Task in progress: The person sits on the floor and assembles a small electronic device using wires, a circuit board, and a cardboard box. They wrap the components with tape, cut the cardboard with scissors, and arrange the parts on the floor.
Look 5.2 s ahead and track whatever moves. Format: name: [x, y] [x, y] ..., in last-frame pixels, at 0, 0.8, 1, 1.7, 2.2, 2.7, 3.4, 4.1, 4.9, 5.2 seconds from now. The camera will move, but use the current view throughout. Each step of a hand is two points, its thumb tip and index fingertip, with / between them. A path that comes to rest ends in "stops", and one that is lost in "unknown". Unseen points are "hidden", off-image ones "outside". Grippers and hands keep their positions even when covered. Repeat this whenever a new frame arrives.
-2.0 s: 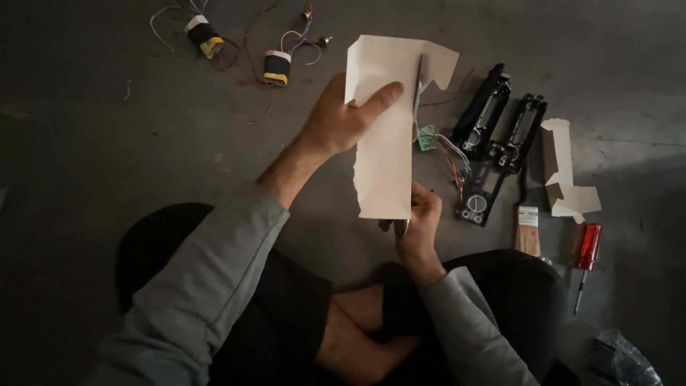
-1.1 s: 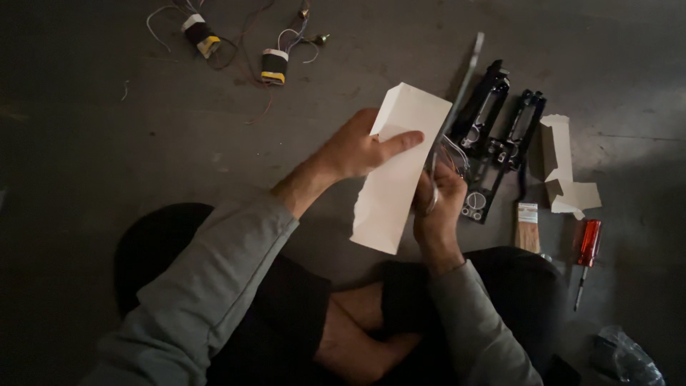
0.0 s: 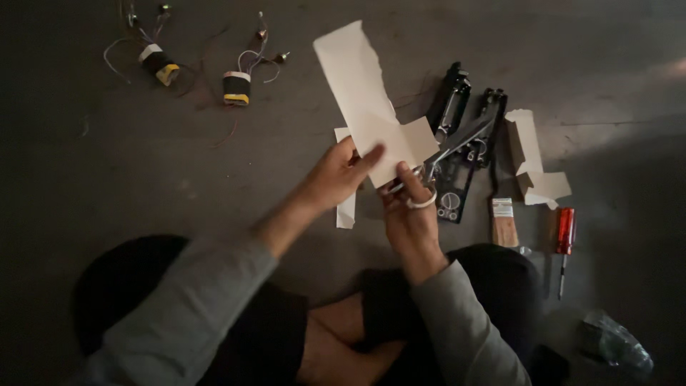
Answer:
white cardboard panel: [364, 105] [263, 42] [296, 56] [313, 90] [315, 86] [316, 81] [325, 75] [347, 82] [372, 97] [369, 98]
metal scissors: [437, 159] [316, 183] [330, 169] [337, 158] [344, 163] [345, 161] [359, 154] [374, 147] [393, 142] [391, 139]
left hand: [375, 146]/[378, 147] [253, 41]/[262, 66] [286, 59]/[290, 79] [296, 67]/[298, 84] [298, 71]/[309, 88] [299, 71]/[309, 94] [320, 84]/[314, 113] [341, 103]/[340, 123] [359, 122]/[364, 134] [360, 122]/[363, 137]
right hand: [402, 167]/[399, 162] [317, 230]/[305, 218] [330, 220]/[314, 215] [334, 202]/[328, 212] [331, 200]/[335, 218] [329, 201]/[338, 217] [341, 195]/[348, 213] [351, 189]/[357, 207] [365, 182]/[361, 188] [365, 181]/[360, 187]

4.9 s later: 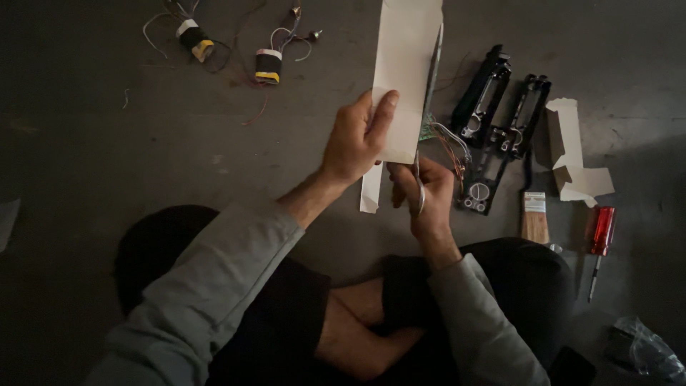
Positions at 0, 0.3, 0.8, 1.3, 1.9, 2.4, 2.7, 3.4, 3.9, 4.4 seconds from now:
white cardboard panel: [407, 75] [405, 76] [405, 78] [414, 85] [420, 89] [423, 92] [430, 98] [433, 114] [436, 109] [408, 86]
metal scissors: [426, 123] [423, 120] [423, 120] [433, 113] [436, 111] [439, 107] [445, 101] [458, 105] [459, 107] hidden
left hand: [393, 100]/[396, 114] [394, 100]/[395, 117] [393, 102]/[399, 116] [399, 112]/[406, 124] [407, 117]/[411, 129] [407, 123]/[415, 131] [413, 128]/[421, 134] [415, 144]/[423, 150] [417, 138]/[425, 146] [390, 105]/[403, 127]
right hand: [393, 163]/[389, 170] [393, 163]/[388, 170] [391, 163]/[387, 167] [401, 161]/[398, 165] [406, 160]/[403, 155] [412, 154]/[408, 156] [412, 156]/[412, 145] [422, 153]/[421, 140] [432, 146]/[425, 145] [411, 157]/[405, 160]

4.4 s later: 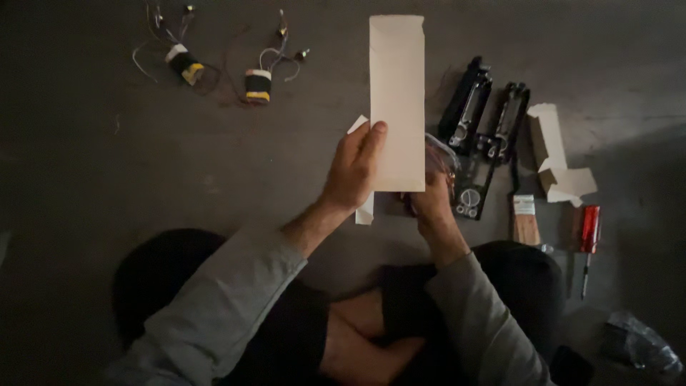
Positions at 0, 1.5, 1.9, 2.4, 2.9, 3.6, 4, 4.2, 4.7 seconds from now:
white cardboard panel: [398, 104] outside [329, 57] [383, 57] [378, 69] [385, 115] [390, 131] [386, 144] [404, 117]
green circuit board with wires: [412, 138] [412, 138] [412, 138] [414, 136] [470, 100] [444, 106] [445, 105] [432, 116] [401, 138]
left hand: [382, 123]/[395, 143] [215, 34]/[222, 43] [333, 104]/[329, 106] [366, 82]/[369, 96] [360, 90]/[362, 93] [369, 103]/[363, 126] [389, 118]/[375, 110] [391, 132]/[390, 90] [408, 125]/[413, 116]
right hand: [403, 169]/[398, 173] [434, 191]/[442, 182] [409, 156]/[410, 138] [413, 144]/[432, 118] [478, 110]/[494, 83] [472, 115]/[484, 92] [494, 102]/[488, 90] [480, 108]/[471, 100] [443, 131]/[434, 120]

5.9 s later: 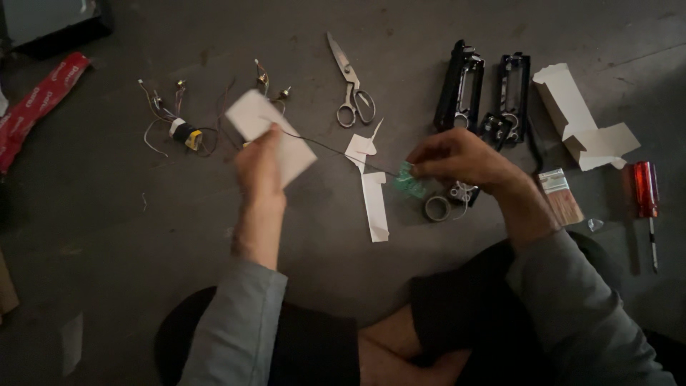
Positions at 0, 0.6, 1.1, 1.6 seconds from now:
white cardboard panel: [272, 137] [375, 131] [392, 149] [343, 149]
green circuit board with wires: [411, 180] [412, 178] [413, 189] [435, 134]
left hand: [271, 126]/[275, 126] [358, 164]/[372, 155] [378, 186]/[376, 176] [357, 160]/[358, 121]
right hand: [418, 170]/[410, 162] [418, 173]/[411, 164] [415, 180]/[410, 174] [438, 131]/[440, 121]

